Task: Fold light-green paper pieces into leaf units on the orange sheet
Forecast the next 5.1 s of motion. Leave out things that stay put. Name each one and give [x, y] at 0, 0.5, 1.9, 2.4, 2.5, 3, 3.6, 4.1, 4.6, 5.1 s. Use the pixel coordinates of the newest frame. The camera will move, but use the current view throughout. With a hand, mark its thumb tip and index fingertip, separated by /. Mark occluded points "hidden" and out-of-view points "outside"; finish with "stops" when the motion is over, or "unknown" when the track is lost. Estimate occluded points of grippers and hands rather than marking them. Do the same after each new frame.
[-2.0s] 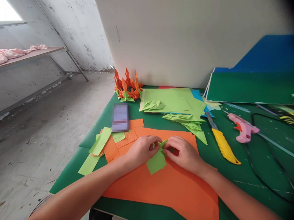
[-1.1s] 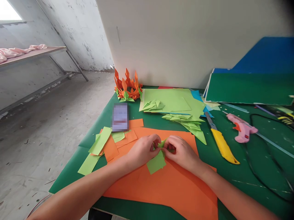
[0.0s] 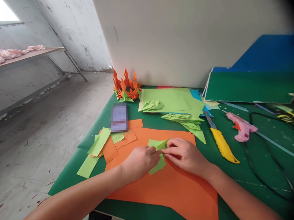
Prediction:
left hand: [158, 158]/[158, 157] [156, 158]/[157, 157] [154, 157]/[162, 156] [156, 155]/[163, 156] [156, 156]/[163, 155] [154, 156]/[163, 155] [156, 156]/[163, 153] [156, 156]/[163, 154] [155, 157]/[162, 155] [153, 156]/[160, 152]
right hand: [167, 152]/[163, 154] [168, 153]/[163, 156] [168, 145]/[164, 149] [168, 147]/[163, 150] [169, 147]/[163, 150] [169, 147]/[163, 150] [171, 150]/[163, 152] stops

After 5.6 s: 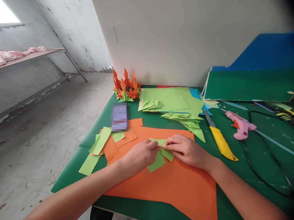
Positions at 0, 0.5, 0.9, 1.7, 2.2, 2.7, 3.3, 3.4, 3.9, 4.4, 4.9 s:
left hand: [152, 155]/[158, 152] [155, 155]/[162, 152] [153, 157]/[163, 153] [155, 158]/[164, 154] [156, 155]/[162, 155] [155, 157]/[164, 154] stops

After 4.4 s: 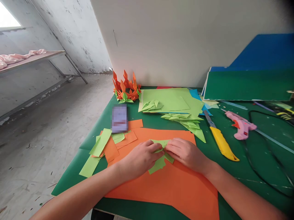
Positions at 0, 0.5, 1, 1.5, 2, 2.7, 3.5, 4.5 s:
left hand: [156, 157]/[165, 156] [156, 157]/[166, 156] [156, 157]/[165, 155] [156, 158]/[163, 155] [156, 156]/[163, 156] [159, 157]/[165, 157] [161, 157]/[165, 157] [152, 152]/[163, 152]
right hand: [168, 150]/[165, 152] [168, 150]/[165, 152] [169, 150]/[168, 154] [174, 151]/[171, 155] [171, 149]/[166, 149] [171, 151]/[166, 150] [176, 149]/[170, 150] [170, 152]/[165, 153]

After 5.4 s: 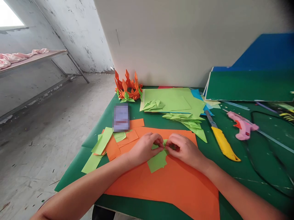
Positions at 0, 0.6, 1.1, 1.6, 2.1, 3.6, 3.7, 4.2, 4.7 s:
left hand: [161, 148]/[161, 145] [161, 148]/[165, 153] [160, 154]/[166, 152] [156, 152]/[159, 155] [159, 155]/[162, 156] [160, 150]/[168, 151] [160, 151]/[169, 151] [159, 155]/[171, 150] [164, 156]/[174, 151]
right hand: [168, 146]/[170, 150] [168, 146]/[171, 149] [168, 146]/[170, 149] [167, 145]/[169, 148] [167, 145]/[170, 148] [175, 144]/[171, 146] [174, 144]/[170, 144] [172, 139]/[168, 133] [172, 139]/[167, 133]

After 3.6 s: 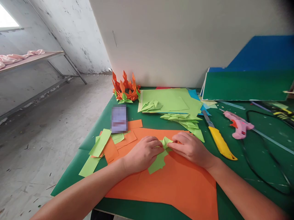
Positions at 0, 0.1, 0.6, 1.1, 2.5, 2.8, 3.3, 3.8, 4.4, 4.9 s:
left hand: [158, 151]/[166, 152] [158, 152]/[167, 151] [158, 156]/[170, 151] [163, 157]/[172, 152] [163, 156]/[170, 150] [163, 156]/[170, 150] [163, 156]/[169, 151] [160, 152]/[165, 146] [157, 149]/[165, 148] [157, 149]/[165, 150]
right hand: [173, 145]/[169, 146] [172, 145]/[168, 145] [170, 140]/[166, 133] [170, 139]/[165, 133] [168, 140]/[165, 143] [168, 140]/[165, 143] [171, 141]/[166, 145] [169, 150]/[165, 143] [175, 142]/[165, 144] [172, 149]/[170, 150]

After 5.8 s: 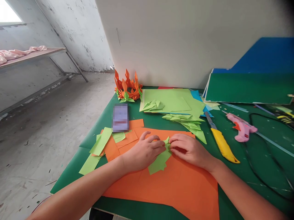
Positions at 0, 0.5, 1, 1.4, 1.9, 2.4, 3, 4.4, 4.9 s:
left hand: [158, 151]/[168, 152] [159, 152]/[168, 154] [158, 152]/[170, 152] [158, 153]/[169, 153] [159, 153]/[167, 155] [160, 152]/[168, 154] [167, 151]/[166, 152] [165, 148]/[163, 151] [164, 148]/[162, 151]

